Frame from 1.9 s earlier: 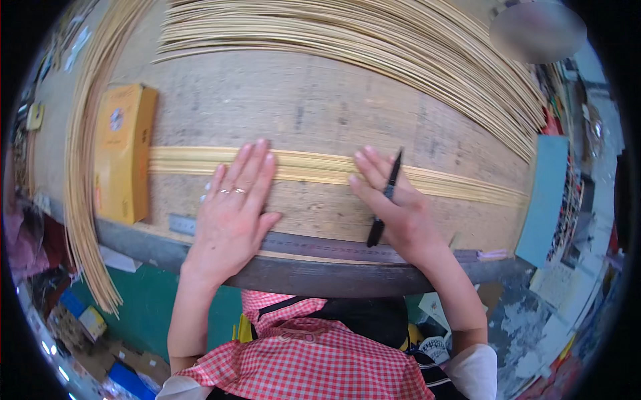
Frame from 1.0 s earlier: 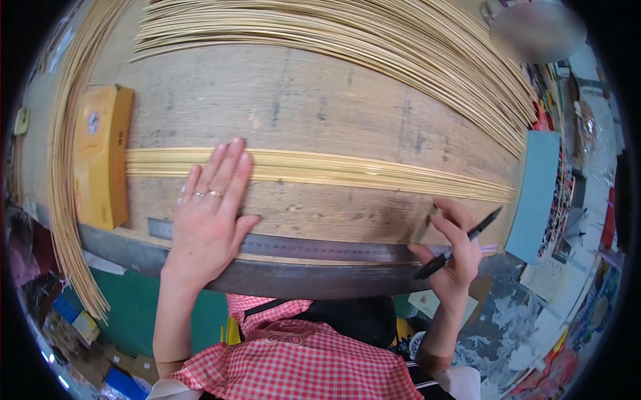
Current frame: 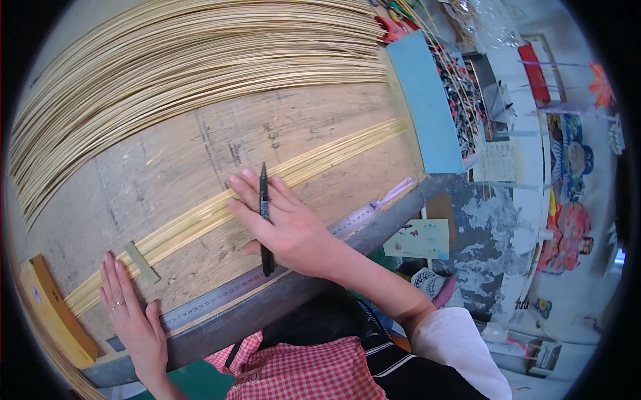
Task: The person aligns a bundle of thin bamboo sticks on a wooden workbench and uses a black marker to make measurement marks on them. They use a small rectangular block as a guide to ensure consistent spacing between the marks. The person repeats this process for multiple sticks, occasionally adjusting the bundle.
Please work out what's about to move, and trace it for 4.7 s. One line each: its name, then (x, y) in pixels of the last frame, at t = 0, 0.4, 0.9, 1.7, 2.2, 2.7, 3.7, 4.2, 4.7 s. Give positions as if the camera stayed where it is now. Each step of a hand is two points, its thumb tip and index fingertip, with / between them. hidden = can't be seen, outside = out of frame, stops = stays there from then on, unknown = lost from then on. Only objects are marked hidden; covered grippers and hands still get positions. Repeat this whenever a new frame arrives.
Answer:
black marker pen: (265, 219) (264, 223) (257, 235) (225, 245) (223, 245) (223, 247) (223, 248) (223, 248) (195, 271)
bundle of thin bamboo sticks: (220, 208) (220, 211) (192, 229) (173, 237) (173, 236) (174, 238) (168, 242) (170, 240) (165, 243)
left hand: (151, 297)/(116, 260) (148, 296)/(117, 259) (159, 303)/(121, 258) (176, 301)/(131, 253) (88, 328)/(46, 329) (88, 332)/(54, 334) (167, 288)/(142, 251) (168, 284)/(144, 246) (166, 283)/(143, 245)
right hand: (248, 252)/(234, 202) (245, 255)/(233, 205) (240, 275)/(214, 224) (222, 277)/(189, 237) stops

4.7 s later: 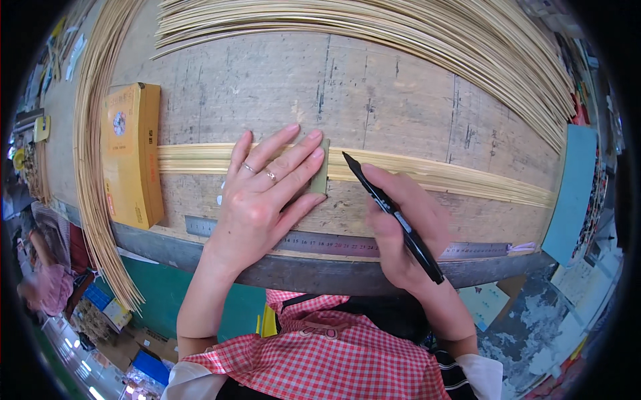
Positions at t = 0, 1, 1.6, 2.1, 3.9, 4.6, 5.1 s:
black marker pen: (395, 215) (369, 230) (483, 218) (467, 216) (466, 221) (527, 223) (510, 216)
small green guide block: (320, 168) hidden (320, 168) (356, 174) hidden (440, 178) (443, 178)
bundle of thin bamboo sticks: (346, 165) hidden (376, 168) (408, 169) hidden (440, 174) (457, 176)
right hand: (357, 218)/(366, 166) (342, 220)/(343, 183) (463, 214)/(470, 186) (461, 220)/(457, 187) (447, 208)/(460, 182) (511, 218)/(524, 194) (506, 218)/(512, 193)

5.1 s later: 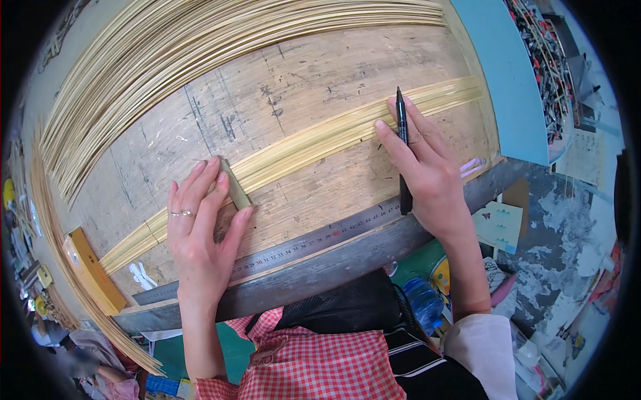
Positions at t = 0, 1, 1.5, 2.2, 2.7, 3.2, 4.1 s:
black marker pen: (404, 151) (401, 150) (424, 143) (420, 153) (437, 141) (439, 133) (316, 156)
small green guide block: (235, 185) (350, 130) (351, 131) (350, 131) (350, 129) (290, 264) (275, 264)
bundle of thin bamboo sticks: (270, 163) (287, 151) (286, 152) (288, 153) (284, 154) (248, 183) (201, 221)
left hand: (239, 211)/(228, 176) (348, 156)/(343, 123) (348, 158)/(344, 122) (347, 158)/(343, 121) (350, 158)/(343, 122) (294, 286)/(287, 254) (164, 247)/(150, 241)
right hand: (401, 157)/(384, 123) (396, 158)/(381, 123) (394, 132)/(389, 109) (385, 139)/(382, 125) (411, 123)/(409, 95) (420, 111)/(411, 89) (310, 177)/(292, 162)

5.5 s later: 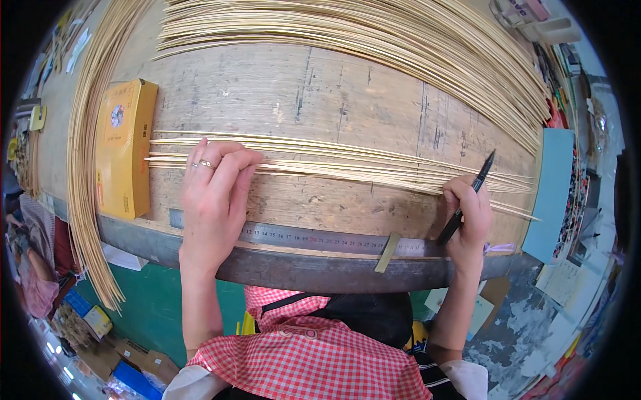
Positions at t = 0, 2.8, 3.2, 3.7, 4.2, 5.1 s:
black marker pen: (468, 197) (485, 157) (483, 167) (481, 173) (477, 175) (492, 198)
bundle of thin bamboo sticks: (340, 162) (289, 162) (289, 163) (287, 164) (300, 155) (316, 161)
single bamboo stick: hidden (322, 118) (336, 146) (336, 154) (338, 165) (331, 136)
left hand: (250, 167)/(254, 159) (259, 185)/(257, 139) (261, 191)/(261, 145) (257, 192)/(258, 147) (244, 189)/(250, 148) (212, 169)/(188, 130)
right hand: (446, 200)/(451, 191) (474, 161)/(461, 130) (469, 171)/(463, 145) (464, 174)/(460, 150) (461, 176)/(452, 150) (464, 188)/(469, 161)

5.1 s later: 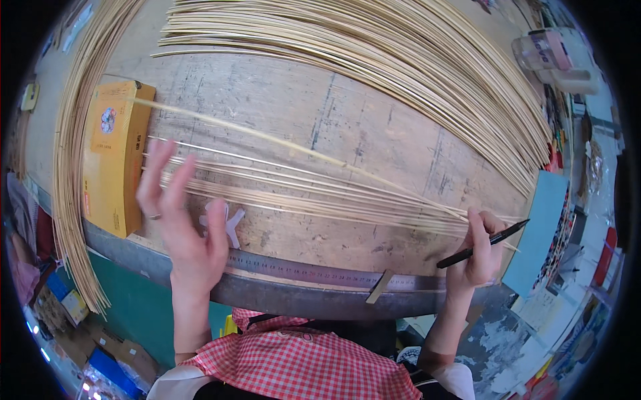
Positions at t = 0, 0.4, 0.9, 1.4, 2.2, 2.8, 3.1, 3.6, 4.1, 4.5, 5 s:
black marker pen: (484, 244) (454, 234) (456, 220) (459, 222) (460, 230) (459, 236) (444, 241) (463, 254) (480, 282) (479, 276) (477, 261)
bundle of thin bamboo sticks: (325, 200) (357, 204) (376, 199) (380, 198) (398, 202) (374, 199) (378, 199) (397, 210) (348, 233) (25, 141) (51, 151)
single marked bamboo stick: hidden hidden hidden hidden (351, 193) (343, 212) (340, 231) (349, 229) (326, 224) (331, 226) (335, 231)
single bamboo stick: (335, 162) (341, 178) hidden hidden hidden hidden hidden hidden hidden hidden hidden
left hand: (212, 194)/(189, 153) (243, 218)/(251, 205) (272, 190)/(277, 184) (272, 180)/(275, 172) (249, 180)/(258, 178) (263, 198)/(263, 181) (274, 201)/(281, 165) (262, 201)/(271, 189) (137, 265)/(132, 253) (56, 274)/(56, 264) (55, 224)/(46, 211)
right hand: (459, 230)/(469, 208) (428, 230)/(439, 212) (437, 223)/(443, 215) (442, 218)/(447, 209) (443, 222)/(450, 215) (438, 227)/(446, 221) (422, 233)/(433, 230) (439, 240)/(454, 236) (459, 261)/(473, 257) (463, 256)/(471, 252) (460, 241)/(466, 238)

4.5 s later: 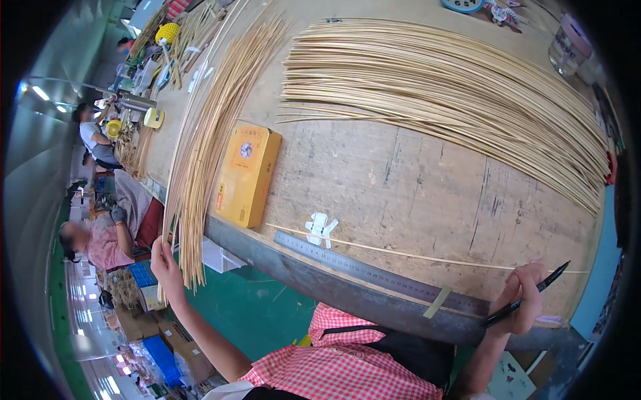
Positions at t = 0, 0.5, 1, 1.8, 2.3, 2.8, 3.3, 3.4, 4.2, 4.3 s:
black marker pen: (527, 295) (529, 282) (507, 148) (518, 172) (530, 234) (516, 260) (520, 201) (517, 180) (528, 246) (531, 250)
bundle of thin bamboo sticks: (182, 140) (210, 151) stops
single bamboo stick: hidden hidden hidden (422, 136) (405, 183) (396, 224) (415, 231) (414, 231) (403, 227) (403, 227)
left hand: (164, 243)/(166, 237) (174, 212)/(168, 201) (322, 236)/(333, 215) (295, 219)/(302, 201) (289, 223)/(291, 200) (316, 235)/(316, 205) stops
right hand: (512, 274)/(520, 269) (513, 262)/(518, 258) (495, 155)/(497, 134) (510, 173)/(505, 163) (515, 230)/(513, 219) (499, 258)/(498, 249) (503, 198)/(505, 188) (504, 181)/(505, 173) (514, 247)/(510, 233) (517, 252)/(513, 236)

